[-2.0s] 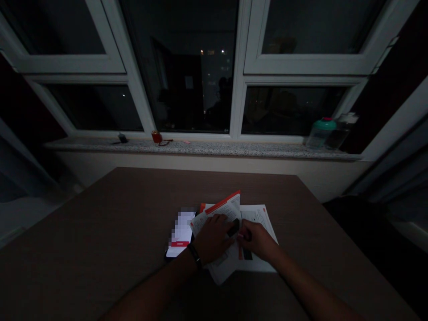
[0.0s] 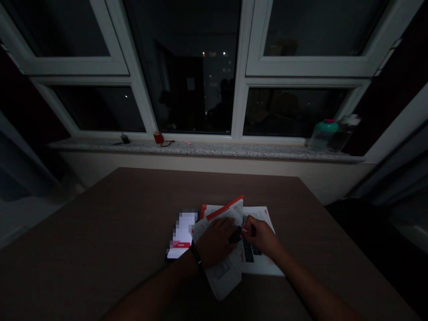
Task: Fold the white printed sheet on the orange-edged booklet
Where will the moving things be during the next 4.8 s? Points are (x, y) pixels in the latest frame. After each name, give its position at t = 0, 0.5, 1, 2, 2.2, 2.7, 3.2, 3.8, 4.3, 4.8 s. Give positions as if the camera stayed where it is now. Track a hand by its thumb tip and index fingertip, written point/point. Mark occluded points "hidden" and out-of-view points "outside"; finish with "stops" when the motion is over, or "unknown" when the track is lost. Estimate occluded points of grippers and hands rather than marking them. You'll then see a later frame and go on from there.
small pink tool: (245, 231) (245, 229) (245, 222) (246, 231) (245, 232) (244, 227) (246, 220) (243, 235) (244, 229) (244, 230)
right hand: (244, 233)/(248, 233) (245, 231)/(247, 231) (247, 224)/(247, 222) (248, 234)/(247, 233) (247, 235)/(246, 233) (245, 227)/(246, 230) (245, 224)/(249, 228) (243, 236)/(247, 236) (243, 231)/(247, 231) (243, 232)/(247, 232)

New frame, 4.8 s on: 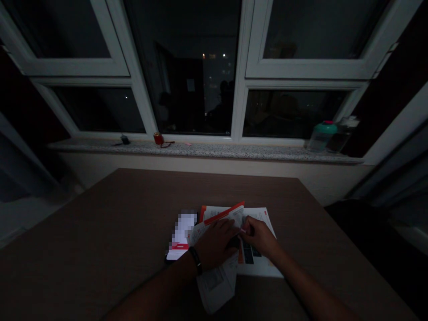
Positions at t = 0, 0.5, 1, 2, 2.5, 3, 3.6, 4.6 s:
white printed sheet with orange edge: (217, 255) (217, 257) (217, 256) (218, 266) (218, 267) (217, 272) stops

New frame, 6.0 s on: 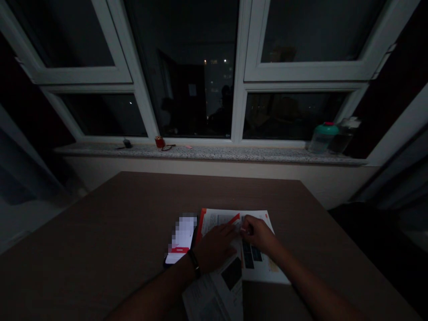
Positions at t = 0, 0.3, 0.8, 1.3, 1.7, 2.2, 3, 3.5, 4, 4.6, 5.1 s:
white printed sheet with orange edge: (214, 276) (214, 277) (212, 282) (212, 283) (210, 285) (206, 286) (205, 286) (201, 287) (200, 287) (200, 286) (197, 289)
left hand: (234, 252)/(242, 235) (232, 248)/(240, 238) (233, 249)/(242, 236) (234, 252)/(242, 239) (235, 254)/(239, 244) (235, 256)/(241, 243) (236, 255)/(242, 245) (236, 257)/(240, 248) (235, 256)/(240, 248) (235, 254)/(239, 248) (236, 253)/(237, 251)
right hand: (243, 233)/(247, 232) (243, 229)/(247, 229) (244, 239)/(246, 237) (243, 234)/(246, 234) (243, 228)/(246, 229) (243, 233)/(245, 233) (246, 227)/(250, 229) (243, 234)/(246, 235) (247, 223)/(251, 226) (245, 227)/(249, 229) (245, 228)/(249, 230)

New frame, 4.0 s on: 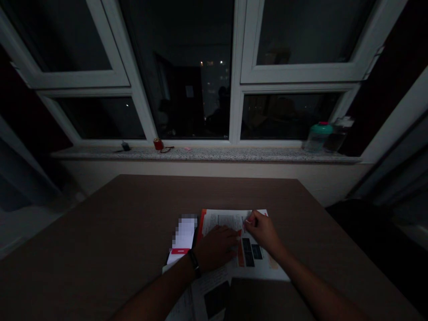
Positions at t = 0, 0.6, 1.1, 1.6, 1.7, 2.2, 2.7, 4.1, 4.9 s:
white printed sheet with orange edge: (202, 286) (202, 286) (200, 288) (202, 285) (203, 284) (204, 283) (207, 279) stops
small pink tool: (247, 223) (245, 224) (244, 227) (245, 223) (248, 219) (242, 233) (244, 225) (244, 223) (243, 227)
left hand: (236, 255)/(240, 247) (236, 253)/(240, 247) (237, 252)/(238, 250) (237, 252)/(241, 246) (237, 254)/(243, 243) (236, 255)/(242, 241) (236, 252)/(243, 232) stops
right hand: (247, 223)/(251, 225) (245, 226)/(249, 228) (245, 228)/(249, 229) (246, 224)/(250, 227) (248, 221)/(252, 224) (242, 235)/(246, 236) (243, 227)/(247, 228) (244, 225)/(249, 226) (243, 230)/(247, 230)

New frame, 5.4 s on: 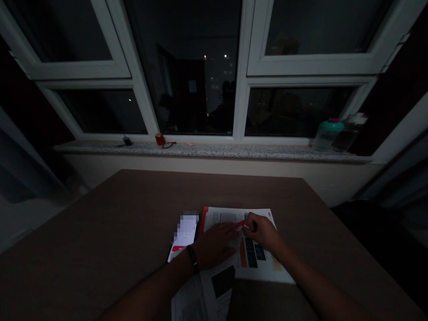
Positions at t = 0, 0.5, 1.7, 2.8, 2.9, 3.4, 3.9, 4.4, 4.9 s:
white printed sheet with orange edge: (207, 278) (210, 273) (213, 270) (217, 267) (218, 267) (218, 266) (220, 262) (222, 260) (221, 258)
left hand: (234, 253)/(244, 233) (234, 256)/(243, 230) (235, 252)/(243, 233) (234, 249)/(240, 227) (234, 249)/(240, 228) (236, 249)/(241, 230) (235, 250)/(239, 230) (235, 249)/(238, 227) (232, 247)/(236, 227)
right hand: (246, 228)/(250, 230) (248, 223)/(253, 226) (243, 233)/(248, 234) (244, 231)/(250, 232) (243, 237)/(249, 236) (243, 235)/(249, 235) (244, 233)/(250, 234) (246, 226)/(251, 228) (246, 228)/(251, 230)

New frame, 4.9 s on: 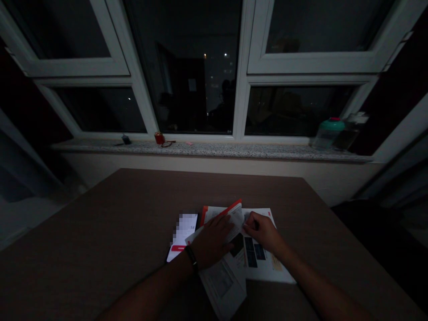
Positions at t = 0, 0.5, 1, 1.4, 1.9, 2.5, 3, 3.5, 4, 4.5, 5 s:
white printed sheet with orange edge: (220, 258) (218, 253) (219, 249) (220, 248) (219, 246) (219, 242) (219, 240) (219, 237) (218, 235) stops
small pink tool: (245, 224) (245, 229) (243, 233) (243, 238) (243, 238) (244, 232) (244, 233) (243, 234) (243, 231) (242, 234) (242, 237)
right hand: (245, 227)/(250, 229) (244, 230)/(250, 232) (242, 234)/(249, 235) (242, 241)/(248, 240) (242, 240)/(248, 240) (242, 235)/(248, 235) (243, 237)/(248, 236) (242, 236)/(248, 236) (243, 234)/(248, 234) (242, 238)/(248, 238) (242, 241)/(247, 240)

